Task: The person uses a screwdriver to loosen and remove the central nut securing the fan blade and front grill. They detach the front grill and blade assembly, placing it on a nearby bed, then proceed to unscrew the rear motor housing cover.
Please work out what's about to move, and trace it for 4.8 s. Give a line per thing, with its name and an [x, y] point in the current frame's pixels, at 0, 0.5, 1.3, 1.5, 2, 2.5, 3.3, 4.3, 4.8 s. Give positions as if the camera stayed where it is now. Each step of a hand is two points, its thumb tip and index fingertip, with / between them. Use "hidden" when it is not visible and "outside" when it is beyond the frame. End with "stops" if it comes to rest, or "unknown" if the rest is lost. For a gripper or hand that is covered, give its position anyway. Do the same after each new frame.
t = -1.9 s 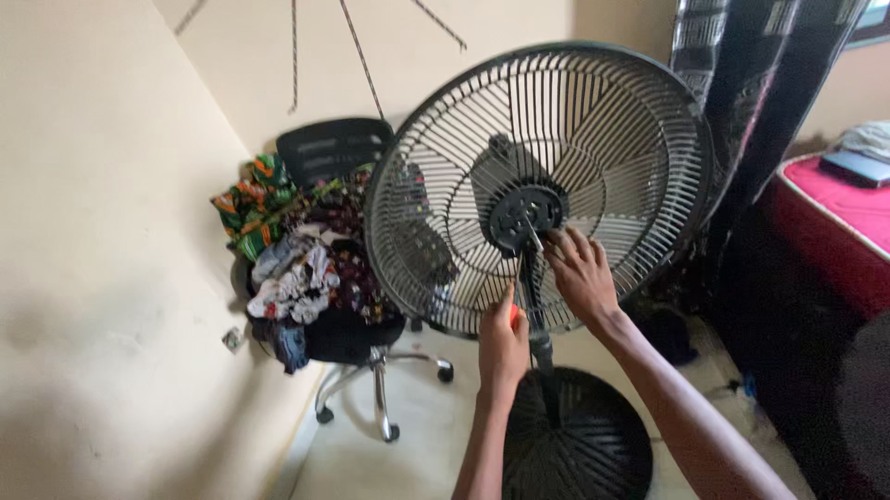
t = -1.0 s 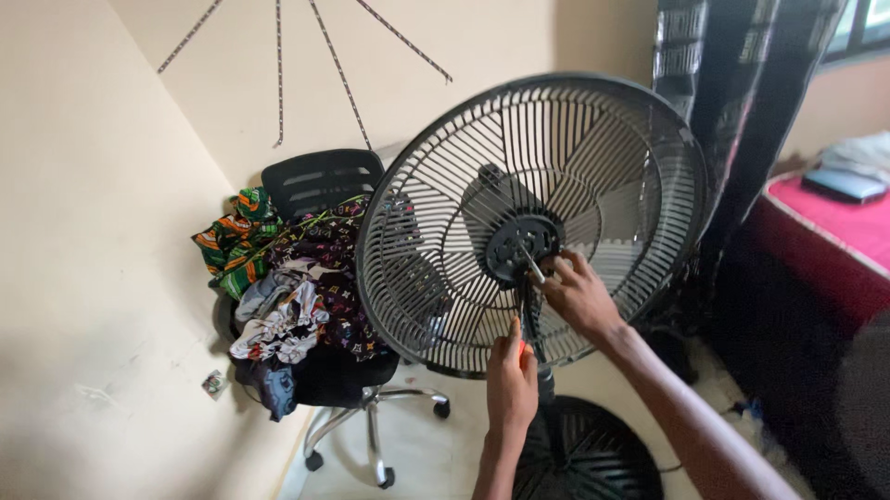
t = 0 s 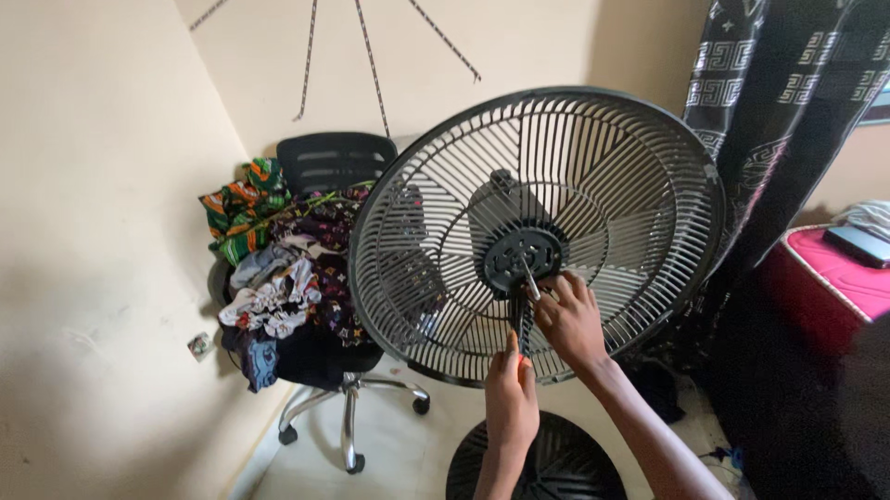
red-handled screwdriver: [521, 347] [518, 354] [525, 340] [525, 339] [530, 334] [534, 333] [533, 335] [528, 343] [549, 343]
left hand: [528, 361]/[512, 329] [512, 353]/[525, 337] [530, 342]/[533, 348] [517, 341]/[529, 336] [519, 337]/[529, 328] [542, 350]/[537, 359] [548, 355]/[543, 362] [518, 355]/[528, 380] [560, 372]/[557, 369]
right hand: [540, 309]/[536, 295] [538, 309]/[532, 292] [534, 319]/[526, 294] [534, 320]/[529, 294] [540, 310]/[522, 335] [530, 311]/[523, 318] [524, 312]/[525, 338] [518, 340]/[528, 353] [533, 338]/[545, 346]

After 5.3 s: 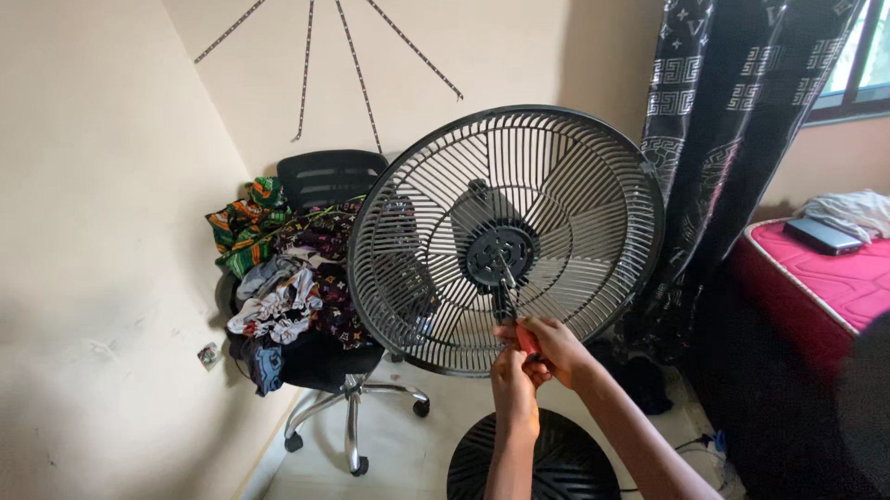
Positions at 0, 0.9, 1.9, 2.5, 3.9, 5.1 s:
red-handled screwdriver: [520, 325] [516, 332] [517, 330] [515, 335] [507, 323] [505, 355]
left hand: [521, 343]/[536, 348] [509, 340]/[513, 338] [527, 344]/[531, 349] [512, 344]/[524, 346] [497, 343]/[515, 336] [507, 350]/[502, 353]
right hand: [524, 317]/[508, 331] [511, 316]/[510, 339] [505, 322]/[513, 338] [508, 326]/[506, 330] [521, 298]/[524, 290] [508, 282]/[520, 277]

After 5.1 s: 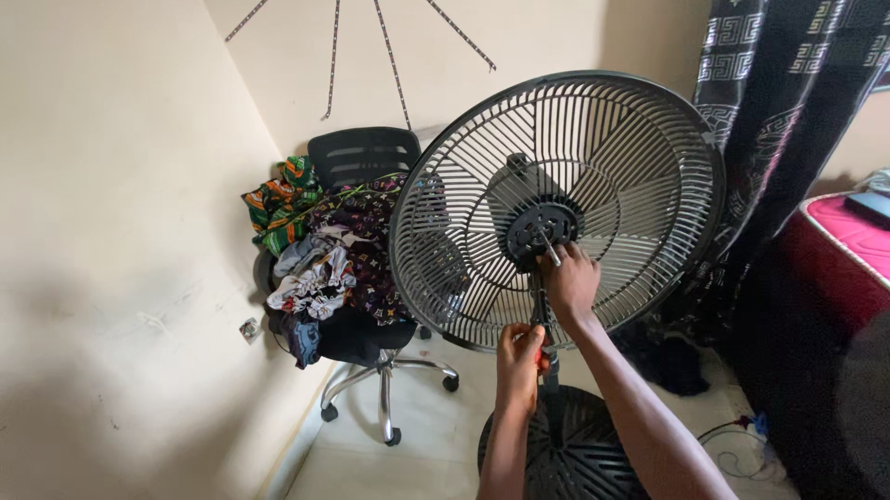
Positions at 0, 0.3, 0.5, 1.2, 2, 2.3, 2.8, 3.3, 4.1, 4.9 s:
red-handled screwdriver: [537, 333] [534, 336] [532, 338] [542, 316] [544, 312] [542, 311] [543, 309] [551, 314] [547, 306] [531, 325]
left hand: [539, 329]/[534, 331] [534, 331]/[529, 335] [533, 330]/[526, 333] [544, 318]/[543, 310] [545, 316]/[540, 305] [544, 317]/[540, 307] [542, 313]/[540, 306] [554, 309]/[547, 309] [546, 307]/[545, 302] [526, 316]/[531, 324]
right hand: [540, 258]/[553, 253] [546, 258]/[557, 258] [546, 256]/[554, 248] [559, 271]/[561, 267] [559, 278]/[551, 260] [557, 278]/[553, 265] [557, 282]/[557, 269] [555, 285]/[548, 260] [552, 287]/[549, 254] [539, 258]/[553, 253]

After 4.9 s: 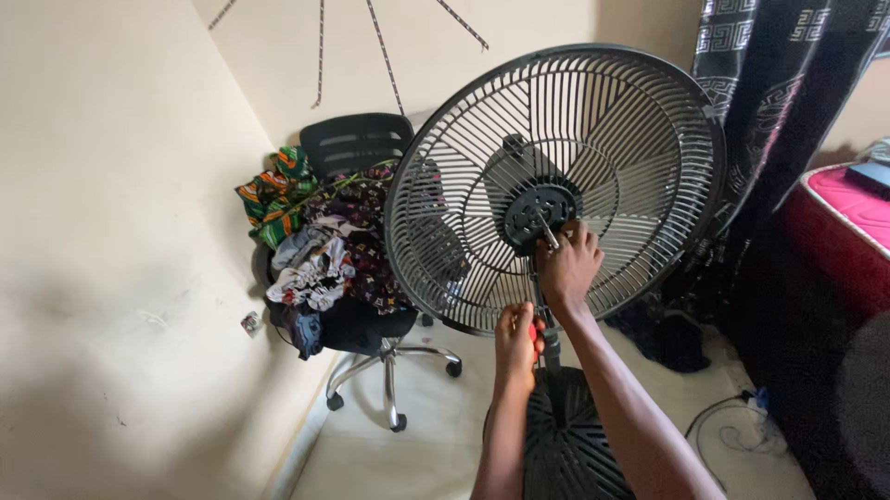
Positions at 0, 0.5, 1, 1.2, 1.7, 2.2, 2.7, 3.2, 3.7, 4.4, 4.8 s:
red-handled screwdriver: [533, 311] [537, 310] [530, 312] [532, 308] [546, 288] [545, 287] [547, 286] [548, 288] [548, 298] [546, 295] [545, 307]
left hand: [527, 302]/[532, 310] [536, 303]/[539, 311] [524, 309]/[532, 314] [531, 302]/[535, 311] [553, 290]/[548, 281] [550, 290]/[553, 284] [555, 292]/[555, 297] [553, 296]/[545, 291] [540, 286]/[548, 288] [539, 283]/[551, 285] [549, 287]/[543, 292]
right hand: [539, 243]/[553, 237] [544, 245]/[552, 237] [544, 244]/[552, 248] [546, 246]/[554, 248] [561, 252]/[554, 240] [559, 251]/[551, 240] [557, 254]/[552, 241] [554, 250]/[553, 240] [553, 256]/[553, 243] [549, 253]/[547, 239] [545, 249]/[549, 245]

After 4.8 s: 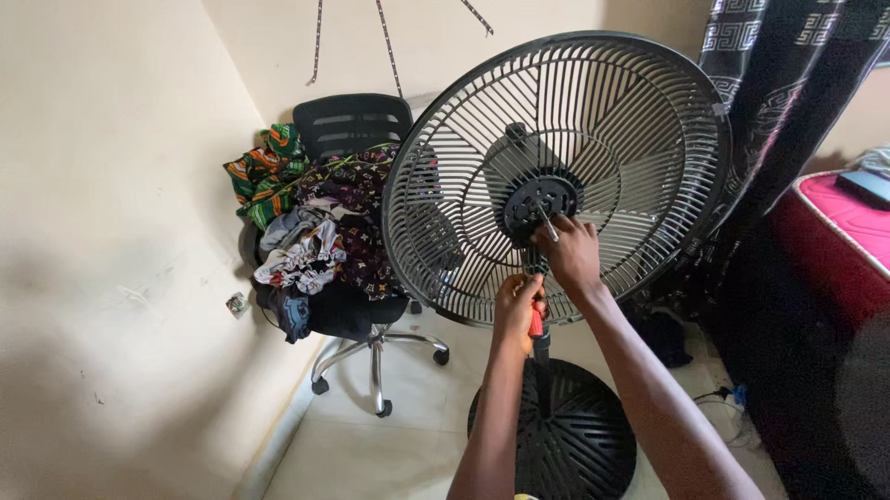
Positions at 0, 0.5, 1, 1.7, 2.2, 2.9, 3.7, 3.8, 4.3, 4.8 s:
red-handled screwdriver: [534, 296] [530, 301] [542, 278] [551, 272] [547, 266] [538, 272] [537, 269] [538, 266] stops
left hand: [538, 276]/[532, 281] [533, 287]/[532, 293] [545, 272]/[549, 295] [552, 268]/[564, 271] [552, 262]/[562, 282] [542, 270]/[550, 285] [540, 268]/[541, 279] [541, 267]/[540, 279] [538, 266]/[540, 273] [543, 264]/[542, 269]
right hand: [536, 238]/[540, 234] [546, 229]/[553, 227] [553, 232]/[554, 231] [554, 245]/[552, 232] [555, 253]/[559, 237] [549, 258]/[552, 223] [541, 265]/[549, 227] [541, 265]/[548, 228] [544, 264]/[551, 226] [546, 265]/[556, 224]

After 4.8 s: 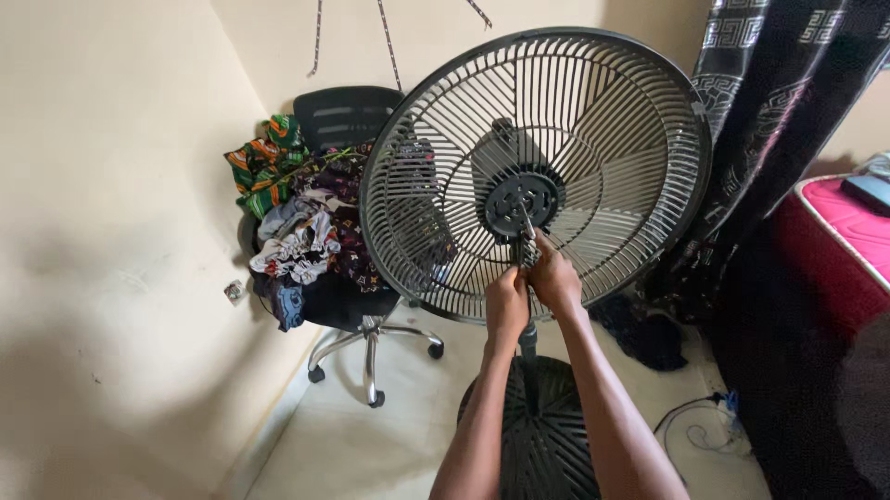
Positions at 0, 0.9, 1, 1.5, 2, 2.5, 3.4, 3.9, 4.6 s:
red-handled screwdriver: [520, 269] [528, 279] [531, 279] [534, 290] [532, 288] [526, 282] [519, 292] [503, 319] [479, 334]
left hand: [522, 273]/[522, 277] [523, 262]/[535, 264] [524, 261]/[536, 265] [536, 266]/[538, 276] [538, 275]/[542, 283] [521, 274]/[528, 278] [513, 285]/[514, 287] [499, 319]/[505, 320] [476, 335]/[481, 336]
right hand: [528, 273]/[540, 233] [548, 267]/[546, 245] [553, 278]/[536, 288] [539, 299]/[531, 313] [526, 305]/[544, 290] [547, 242]/[550, 232] [525, 240]/[542, 240] [538, 231]/[548, 237] [536, 235]/[549, 240]

